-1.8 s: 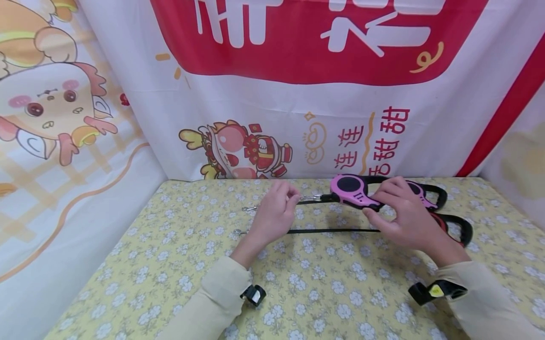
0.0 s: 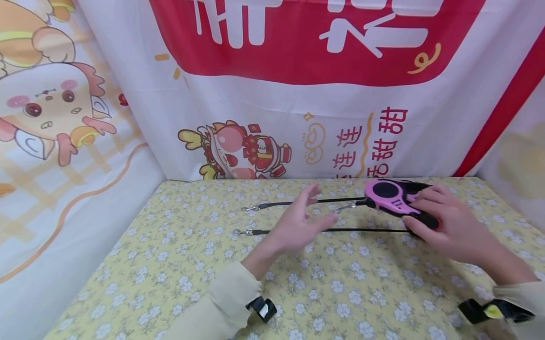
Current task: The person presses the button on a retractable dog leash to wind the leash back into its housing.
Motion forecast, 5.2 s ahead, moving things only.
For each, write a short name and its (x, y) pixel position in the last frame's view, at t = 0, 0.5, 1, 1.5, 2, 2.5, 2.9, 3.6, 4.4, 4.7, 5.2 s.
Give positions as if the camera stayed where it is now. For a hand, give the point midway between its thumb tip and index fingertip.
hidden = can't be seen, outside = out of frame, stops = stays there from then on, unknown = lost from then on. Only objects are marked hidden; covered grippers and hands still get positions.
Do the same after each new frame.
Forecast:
pink retractable dog leash: (395, 199) (432, 237) (448, 267) stops
red retractable dog leash: (436, 224) (436, 224) (436, 224) (436, 224) (433, 226) (431, 225) (429, 224) (430, 216) (434, 168) (439, 167) (440, 168)
left hand: (324, 198) (366, 236) (380, 246) (342, 234) (274, 226) (257, 232) (256, 231) (247, 211) (233, 176) stops
right hand: (399, 218) (440, 261) (461, 290) (455, 249) (440, 237) (436, 239) (435, 238) (437, 226) (439, 182) (442, 186) (445, 187)

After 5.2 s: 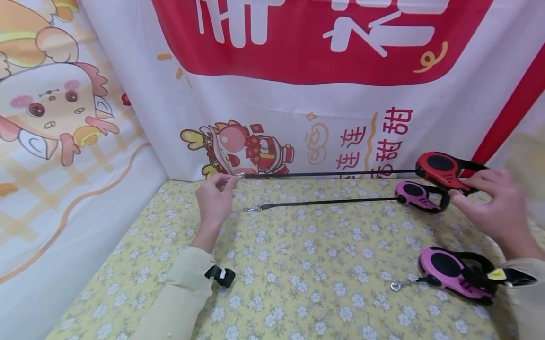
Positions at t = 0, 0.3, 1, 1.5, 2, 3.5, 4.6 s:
red retractable dog leash: (447, 171) (447, 168) (440, 170) (438, 171) (436, 172) (426, 174) (422, 177)
left hand: (232, 177) (232, 175) (236, 176) (238, 177) (239, 177) (243, 179) (247, 182)
right hand: (451, 190) (453, 186) (446, 186) (444, 187) (443, 188) (432, 189) (427, 190)

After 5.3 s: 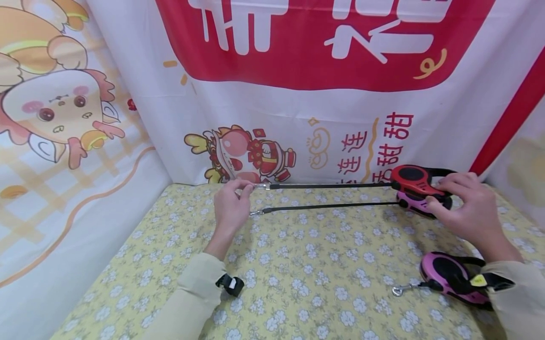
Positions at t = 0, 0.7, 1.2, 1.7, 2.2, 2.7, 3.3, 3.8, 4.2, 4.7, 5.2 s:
red retractable dog leash: (421, 180) (418, 181) (416, 182) (413, 183) (412, 184) (409, 185) (407, 186) (404, 187) stops
left hand: (248, 185) (253, 187) (256, 188) (260, 189) (261, 189) (262, 190) (265, 192) stops
right hand: (427, 195) (423, 195) (422, 195) (421, 195) (419, 196) (416, 198) (414, 199) (412, 200) (411, 200) stops

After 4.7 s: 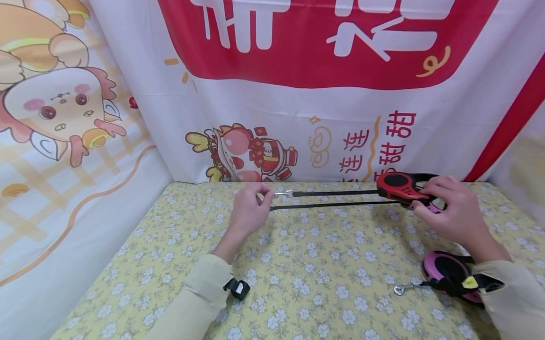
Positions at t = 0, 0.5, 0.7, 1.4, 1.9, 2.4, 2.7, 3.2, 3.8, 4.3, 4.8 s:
red retractable dog leash: (404, 187) (403, 187) (402, 188) (401, 188) (398, 189) (398, 188) (396, 187) (394, 189) (392, 190) (389, 191) (387, 191)
left hand: (269, 193) (269, 193) (269, 193) (273, 193) (274, 193) (275, 194) (275, 194) (275, 193) (277, 195) stops
right hand: (411, 200) (410, 200) (409, 200) (407, 200) (407, 201) (406, 201) (405, 202) (402, 203) (400, 203) (397, 203) (395, 204)

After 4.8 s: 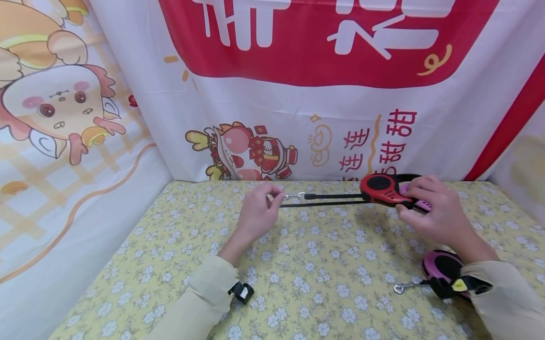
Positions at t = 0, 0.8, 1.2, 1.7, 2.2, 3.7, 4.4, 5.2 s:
red retractable dog leash: (387, 190) (385, 191) (382, 191) (380, 192) (378, 193) (370, 194) (364, 194) (364, 194)
left hand: (281, 195) (285, 197) (286, 197) (288, 198) (289, 198) (293, 200) (297, 203) (302, 206)
right hand: (395, 203) (393, 203) (391, 205) (389, 205) (387, 205) (379, 206) (373, 209) (373, 209)

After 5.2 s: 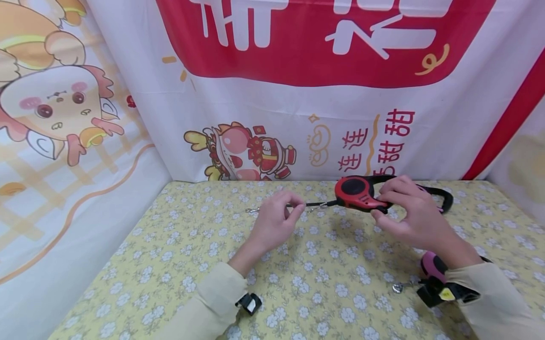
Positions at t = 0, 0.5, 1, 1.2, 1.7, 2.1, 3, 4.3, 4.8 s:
red retractable dog leash: (363, 194) (372, 190) (417, 205) (426, 216) (437, 231) stops
pink retractable dog leash: (421, 197) (421, 197) (421, 197) (421, 197) (421, 197) (421, 197) (419, 197) (430, 183) (432, 172)
left hand: (300, 206) (312, 207) (341, 211) (358, 219) (376, 229) (327, 206) (264, 207) (245, 178) (232, 178)
right hand: (371, 208) (382, 204) (424, 220) (433, 229) (446, 243) (438, 208) (425, 208) (434, 189) (439, 187)

